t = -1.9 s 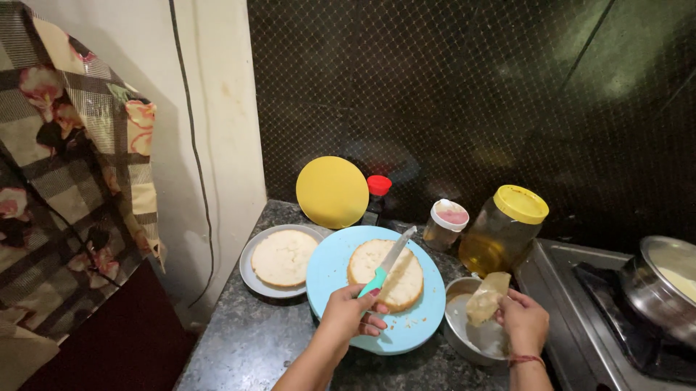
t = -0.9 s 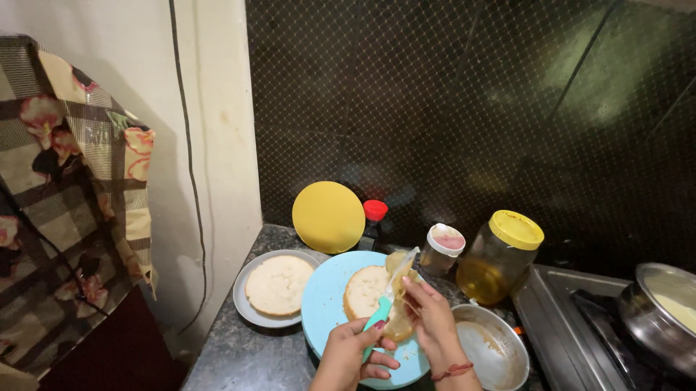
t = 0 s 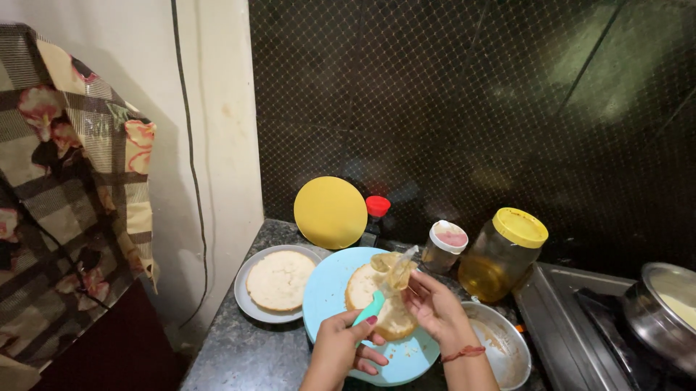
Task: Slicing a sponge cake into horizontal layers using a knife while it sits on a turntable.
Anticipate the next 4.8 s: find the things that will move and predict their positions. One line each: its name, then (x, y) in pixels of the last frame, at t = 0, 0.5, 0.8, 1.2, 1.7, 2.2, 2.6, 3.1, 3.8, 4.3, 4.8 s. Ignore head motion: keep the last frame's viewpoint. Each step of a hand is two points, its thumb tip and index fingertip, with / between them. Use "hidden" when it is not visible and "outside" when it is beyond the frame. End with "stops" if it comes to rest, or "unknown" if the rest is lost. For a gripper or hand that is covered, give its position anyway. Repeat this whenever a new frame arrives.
knife with teal handle: (383, 290) (387, 295) (384, 290) (384, 291) (369, 288) (377, 297) (378, 304) (378, 300) (370, 303) (361, 294) (388, 309)
crumpled brown parchment paper: (391, 272) (409, 270) (413, 265) (418, 265) (431, 262) (423, 271) (429, 256) (437, 262) (444, 267) (480, 330) (486, 344)
left hand: (370, 321)/(377, 316) (371, 324)/(378, 324) (360, 309)/(375, 315) (359, 309)/(375, 314) (344, 310)/(357, 316) (363, 329)/(367, 329) (361, 332)/(368, 334) (359, 328)/(366, 331) (349, 336)/(358, 335) (349, 325)/(356, 324) (372, 345)/(379, 342)
right hand: (419, 268)/(412, 269) (418, 273)/(407, 260) (418, 274)/(415, 262) (425, 267)/(424, 257) (438, 263)/(437, 263) (409, 273)/(408, 275) (418, 266)/(427, 267) (426, 267)/(431, 269) (461, 269)/(457, 264) (481, 318)/(499, 333) (394, 286)/(384, 293)

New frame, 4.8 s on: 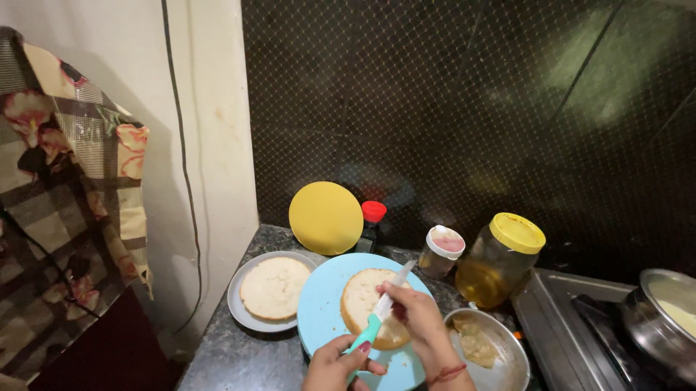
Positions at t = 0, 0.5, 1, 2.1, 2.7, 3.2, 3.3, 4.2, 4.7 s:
knife with teal handle: (381, 311) (366, 297) (442, 319) (429, 315) stops
left hand: (364, 347)/(372, 344) (362, 333)/(362, 323) (372, 347)/(338, 268) (366, 343)/(338, 270) (364, 343)/(339, 271) (364, 345)/(341, 275) (365, 344)/(341, 275) (369, 340)/(335, 278) (368, 339)/(336, 278)
right hand: (387, 288)/(377, 294) (388, 287)/(376, 289) (440, 308)/(432, 316) (429, 303)/(421, 315) stops

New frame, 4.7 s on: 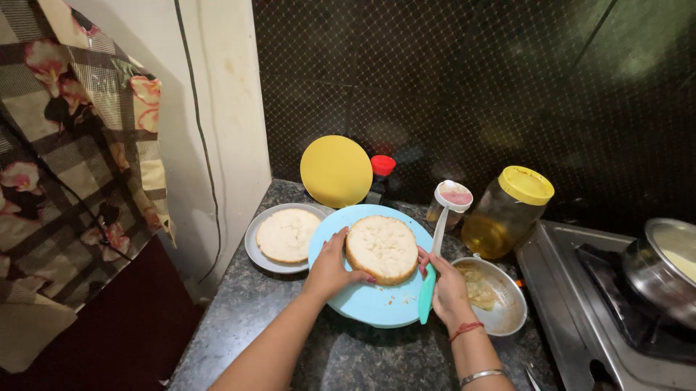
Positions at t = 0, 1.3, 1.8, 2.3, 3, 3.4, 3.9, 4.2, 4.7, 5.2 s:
knife with teal handle: (433, 264) (435, 264) (441, 262) (425, 277) (411, 323) (414, 329) (398, 286) (395, 282) (398, 271) (374, 261)
left hand: (373, 282)/(343, 227) (371, 271)/(348, 232) (373, 269)/(350, 236) (372, 274)/(338, 228) (374, 277)/(346, 223) (377, 277)/(347, 224) (374, 237)/(366, 239) (391, 238)/(383, 252) (384, 258)/(384, 277) (368, 266)/(374, 289)
right hand: (433, 254)/(426, 265) (434, 254)/(425, 265) (442, 251)/(432, 259) (429, 265)/(415, 267) (411, 322)/(416, 297) (411, 330)/(415, 301) (398, 284)/(398, 259) (396, 285)/(396, 260) (400, 267)/(416, 243) (404, 251)/(396, 227)

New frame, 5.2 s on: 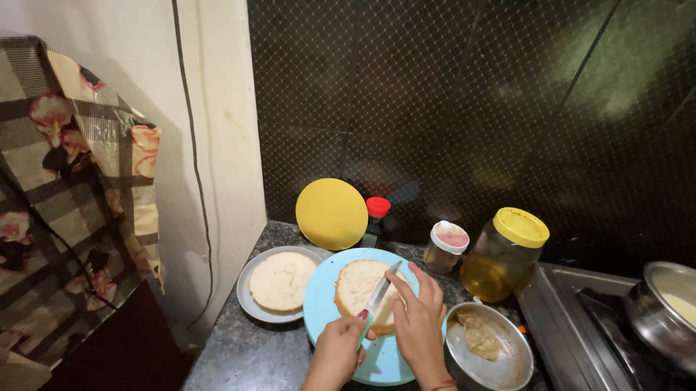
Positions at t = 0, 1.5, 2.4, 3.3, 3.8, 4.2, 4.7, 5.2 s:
knife with teal handle: (370, 310) (409, 363) (425, 384) (420, 380) (415, 384) (414, 382) (411, 383) (407, 383)
left hand: (364, 315)/(370, 340) (378, 341)/(327, 287) (379, 338)/(328, 284) stops
right hand: (400, 300)/(391, 275) (411, 354)/(407, 333) (425, 374)/(419, 349) (421, 373)/(413, 346) (413, 372)/(407, 348) (413, 373)/(404, 346) stops

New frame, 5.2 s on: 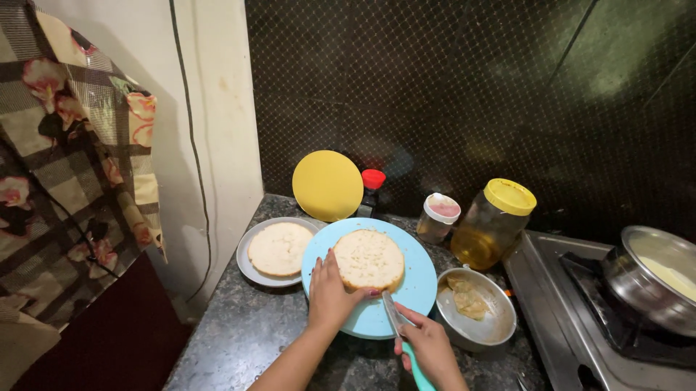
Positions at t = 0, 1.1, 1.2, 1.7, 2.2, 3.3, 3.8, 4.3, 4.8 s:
right hand: (403, 330)/(393, 306) (401, 335)/(392, 311) (404, 336)/(395, 313) (409, 330)/(399, 309) (401, 326)/(390, 303) (411, 364)/(411, 341) (408, 347)/(410, 320) (408, 353)/(409, 324) (407, 356)/(407, 324)

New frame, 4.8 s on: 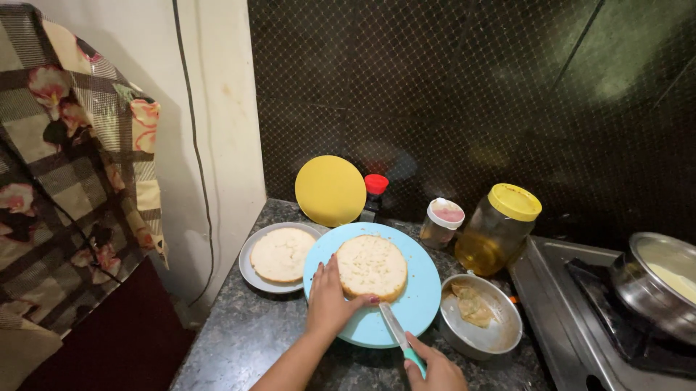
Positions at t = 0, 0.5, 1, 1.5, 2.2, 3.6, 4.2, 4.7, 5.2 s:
right hand: (410, 365)/(409, 332) (409, 364)/(409, 336) (407, 358)/(407, 328) (419, 354)/(418, 327) (415, 361)/(415, 329) (405, 365)/(407, 337) (413, 347)/(415, 320) (407, 348)/(410, 318) (406, 355)/(410, 326)

